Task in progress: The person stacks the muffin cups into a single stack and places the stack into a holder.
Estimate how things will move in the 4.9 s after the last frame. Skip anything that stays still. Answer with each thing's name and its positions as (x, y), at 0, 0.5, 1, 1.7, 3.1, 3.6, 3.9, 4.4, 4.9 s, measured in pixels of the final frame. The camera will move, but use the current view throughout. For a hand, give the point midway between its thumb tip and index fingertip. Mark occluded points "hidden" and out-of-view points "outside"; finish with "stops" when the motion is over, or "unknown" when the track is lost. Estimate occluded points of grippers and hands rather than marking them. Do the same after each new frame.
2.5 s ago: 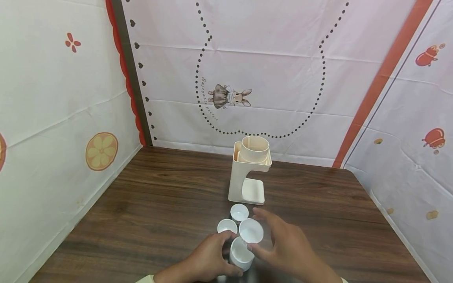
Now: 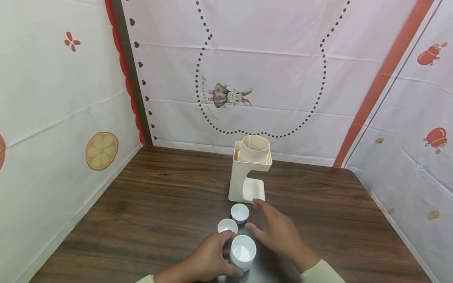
white paper muffin cup: (240, 213) (240, 213) (240, 213) (240, 213) (249, 211) (252, 219) (250, 223) (247, 234) (244, 245)
right hand: (248, 213) (244, 210) (241, 209) (240, 210) (247, 207) (251, 215) (249, 219) (246, 231) (242, 242)

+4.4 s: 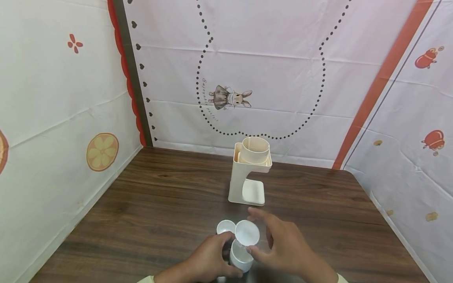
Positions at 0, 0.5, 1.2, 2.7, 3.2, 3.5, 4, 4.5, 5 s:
white paper muffin cup: (247, 234) (244, 245) (243, 250) stops
white paper muffin cup: (226, 229) (226, 229) (226, 229) (226, 229) (227, 229) (230, 229) (231, 228) (237, 227) (251, 225)
right hand: (246, 232) (242, 242) (246, 230) (230, 223) (229, 223) (230, 223) (228, 224) (231, 225) (246, 222)

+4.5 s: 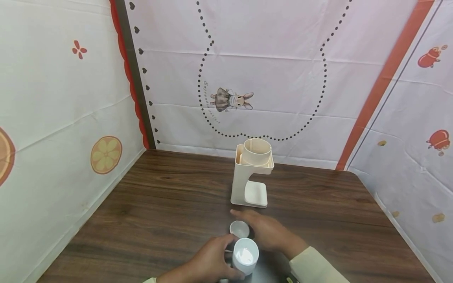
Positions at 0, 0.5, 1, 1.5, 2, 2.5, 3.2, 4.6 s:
white paper muffin cup: (239, 230) (253, 227) (259, 222) (261, 221) (256, 230) (249, 242) (246, 252) (246, 252)
right hand: (233, 228) (249, 224) (255, 220) (257, 219) (252, 229) (244, 241) (245, 248) (246, 259)

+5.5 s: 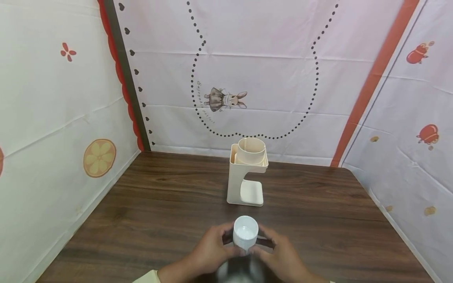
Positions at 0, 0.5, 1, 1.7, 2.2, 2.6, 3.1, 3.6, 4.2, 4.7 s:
white paper muffin cup: (246, 230) (249, 205) (251, 184) (254, 159) (256, 144) (257, 133) (255, 126) (255, 128) (255, 132) (253, 136)
stack of white muffin cups: (245, 235) (248, 211) (250, 192) (253, 168) (255, 153) (256, 141) (254, 134) (254, 134) (254, 138) (252, 141)
left hand: (244, 240) (245, 214) (247, 194) (248, 170) (249, 154) (250, 143) (248, 134) (245, 133) (243, 137) (242, 136)
right hand: (248, 238) (250, 214) (253, 194) (255, 170) (257, 154) (258, 142) (257, 134) (258, 135) (258, 139) (258, 140)

